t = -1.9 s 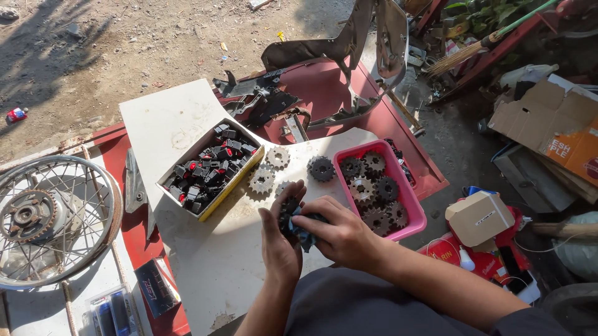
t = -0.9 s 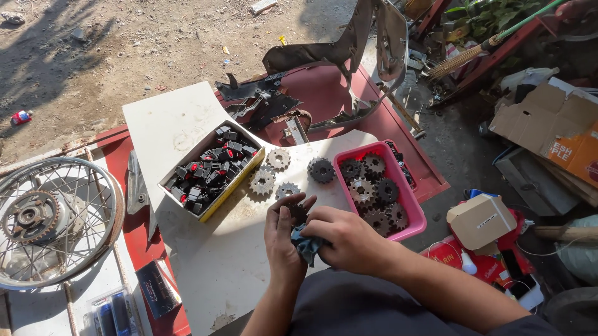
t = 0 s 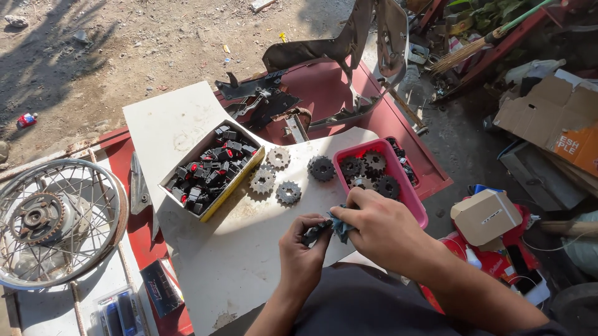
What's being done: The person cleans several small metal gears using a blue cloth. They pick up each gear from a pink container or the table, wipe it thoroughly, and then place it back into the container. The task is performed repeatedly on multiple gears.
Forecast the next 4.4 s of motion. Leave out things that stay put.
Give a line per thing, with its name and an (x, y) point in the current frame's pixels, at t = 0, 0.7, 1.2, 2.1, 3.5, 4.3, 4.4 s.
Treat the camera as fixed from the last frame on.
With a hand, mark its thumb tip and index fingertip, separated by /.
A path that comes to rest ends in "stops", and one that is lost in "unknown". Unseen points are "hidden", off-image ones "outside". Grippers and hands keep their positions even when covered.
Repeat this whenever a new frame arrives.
blue cloth: (341, 225) (336, 218) (333, 223) (338, 228) (329, 224) (317, 233) (325, 226)
black metal gear: (315, 231) (309, 230) (305, 231) (309, 228) (308, 226) (294, 220) (295, 221)
left hand: (330, 232)/(326, 226) (326, 229)/(324, 223) (323, 232)/(323, 227) (324, 230)/(322, 235) (317, 234)/(316, 234) (306, 222)/(307, 222) (308, 223)/(307, 226)
right hand: (347, 226)/(334, 210) (346, 226)/(325, 208) (341, 243)/(323, 221) (342, 252)/(340, 245) (331, 247)/(317, 223) (326, 239)/(308, 217) (336, 236)/(314, 210)

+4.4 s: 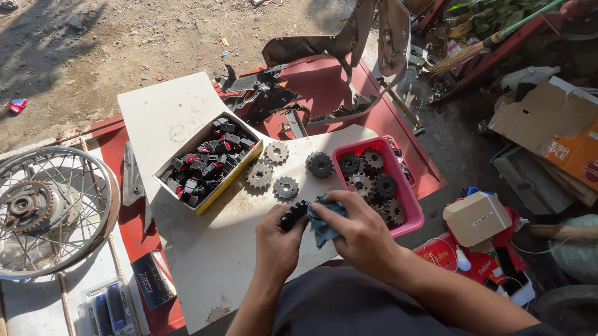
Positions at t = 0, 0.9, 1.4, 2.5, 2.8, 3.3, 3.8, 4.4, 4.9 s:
blue cloth: (324, 221) (321, 213) (316, 216) (298, 215) (275, 215) (267, 214) (276, 222) (237, 235) (191, 225)
black metal gear: (293, 216) (297, 221) (294, 225) (281, 216) (265, 217) (256, 204) (264, 209) (226, 219) (191, 236)
left hand: (307, 217)/(305, 221) (309, 225)/(311, 212) (308, 228)/(311, 218) (256, 204)/(288, 192) (241, 206)/(271, 190) (230, 201)/(257, 186) (233, 207)/(259, 188) (194, 219)/(225, 199) (160, 220)/(190, 204)
right hand: (334, 231)/(314, 205) (333, 224)/(312, 196) (326, 226)/(307, 198) (311, 221)/(290, 203) (288, 213)/(266, 205) (275, 209)/(253, 205) (278, 218)/(258, 221) (239, 235)/(220, 236) (201, 216)/(180, 213)

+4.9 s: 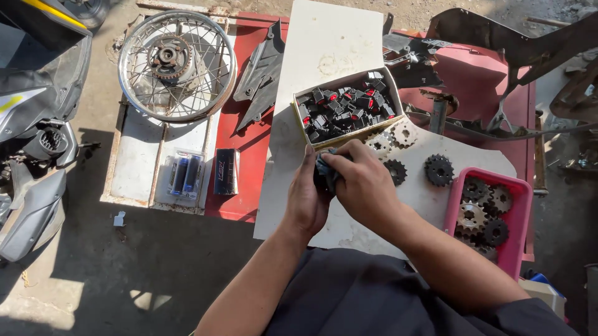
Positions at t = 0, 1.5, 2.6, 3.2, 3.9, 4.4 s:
blue cloth: (326, 170) (507, 205) (488, 282) (504, 292) (499, 290) (499, 287)
black metal gear: (320, 179) (440, 195) (439, 201) (511, 237) stops
left hand: (305, 150)/(332, 150) (453, 159)/(484, 182) (465, 185)/(478, 186) (494, 213)/(485, 221) (429, 190)/(416, 170) (421, 193)/(420, 170)
right hand: (340, 167)/(323, 154) (520, 208)/(505, 193) (483, 237)/(471, 238) (528, 259)/(508, 261) (507, 257)/(499, 246) (497, 252)/(484, 241)

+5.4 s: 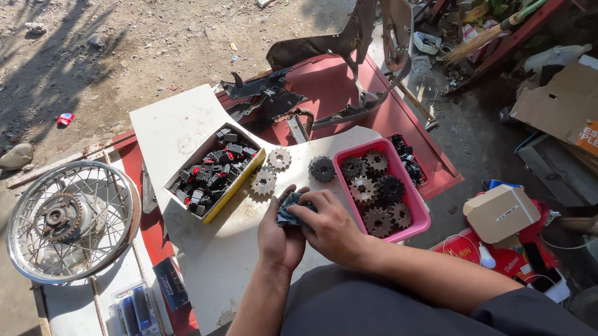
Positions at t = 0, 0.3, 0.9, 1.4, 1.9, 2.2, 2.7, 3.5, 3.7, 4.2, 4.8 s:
blue cloth: (292, 210) (286, 208) (296, 204) (323, 228) (291, 217) (302, 203) (331, 216) (327, 242) (335, 241) (292, 234) (315, 230)
dark metal gear: (287, 201) (282, 198) (286, 213) (286, 212) (289, 203) (298, 221) (289, 212) (297, 216) (295, 213) (282, 208) (279, 223)
left hand: (271, 198)/(292, 187) (261, 196)/(285, 183) (264, 204)/(286, 189) (263, 201)/(283, 196) (268, 202)/(294, 187) (290, 209)/(315, 194) (274, 206)/(287, 187) (308, 227)/(301, 197) (299, 222)/(302, 195) (251, 209)/(283, 187) (258, 205)/(270, 196)
right hand: (302, 220)/(286, 206) (285, 220)/(272, 208) (306, 210)/(292, 204) (319, 219)/(302, 203) (292, 224)/(277, 216) (305, 203)/(291, 198) (330, 209)/(319, 179) (323, 227)/(305, 220) (326, 214)/(317, 218) (304, 246)/(284, 227) (324, 218)/(298, 205)

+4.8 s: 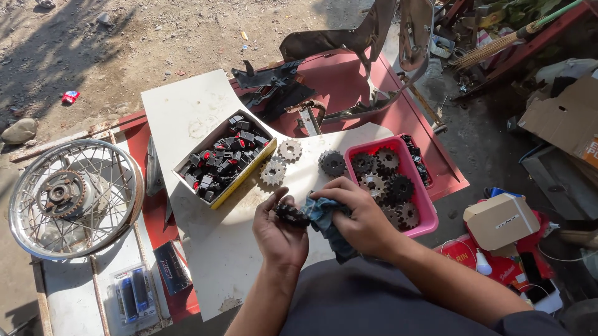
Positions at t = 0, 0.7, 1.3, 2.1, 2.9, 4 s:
blue cloth: (327, 224) (326, 240) (437, 234) (407, 223) (369, 229) (336, 198)
dark metal gear: (292, 216) (302, 215) (424, 191) (403, 213) (397, 215) (397, 215)
left hand: (269, 197)/(281, 189) (271, 186)/(295, 196) (406, 201)/(406, 189) (386, 229)/(384, 210) (312, 175)/(302, 156) (314, 181)/(332, 176)
right hand: (336, 212)/(310, 198) (341, 230)/(320, 230) (420, 200)/(415, 189) (402, 222)/(398, 212) (351, 215)/(348, 200) (345, 188)/(334, 170)

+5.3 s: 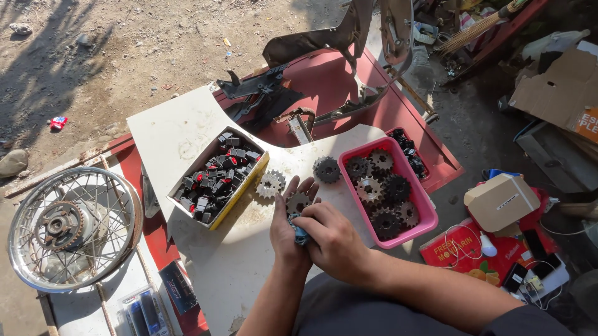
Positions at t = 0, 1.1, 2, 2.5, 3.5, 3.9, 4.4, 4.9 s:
blue cloth: (300, 231) (324, 213) (305, 249) (306, 224) (323, 262) (321, 236) (330, 256) hidden
silver metal gear: (298, 203) (308, 208) (300, 225) (299, 224) (299, 236) (313, 237) (298, 240) (271, 230)
left hand: (274, 198)/(298, 177) (276, 202)/(301, 186) (274, 216)/(298, 197) (279, 217)/(304, 199) (283, 225)/(308, 215) (294, 221)/(318, 208) (275, 228)/(297, 211) (253, 216)/(281, 203)
right hand: (308, 237)/(295, 222) (331, 209)/(319, 192) (308, 251)/(297, 237) (311, 219)/(298, 207) (312, 248)/(298, 240) (311, 220)/(307, 213) (304, 223)/(298, 217) (273, 256)/(264, 250)

